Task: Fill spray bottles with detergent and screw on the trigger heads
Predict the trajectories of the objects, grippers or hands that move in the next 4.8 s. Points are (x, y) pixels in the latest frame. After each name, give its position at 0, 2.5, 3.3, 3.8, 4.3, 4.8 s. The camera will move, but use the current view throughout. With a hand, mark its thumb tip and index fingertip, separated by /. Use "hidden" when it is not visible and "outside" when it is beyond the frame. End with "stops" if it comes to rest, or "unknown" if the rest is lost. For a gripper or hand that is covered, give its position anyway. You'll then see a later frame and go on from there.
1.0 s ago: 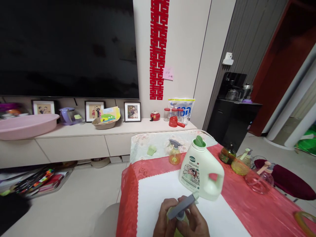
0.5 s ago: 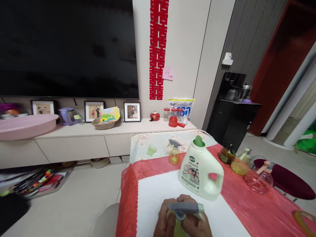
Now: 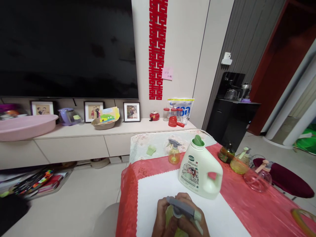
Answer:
yellow spray bottle with grey trigger head: (177, 221) (178, 221) (187, 219) (180, 220) (196, 224) hidden
right hand: (179, 219)/(174, 208) (176, 219)/(170, 204) (193, 210)/(191, 202) (190, 209)/(208, 184) (207, 215)/(218, 191) unknown

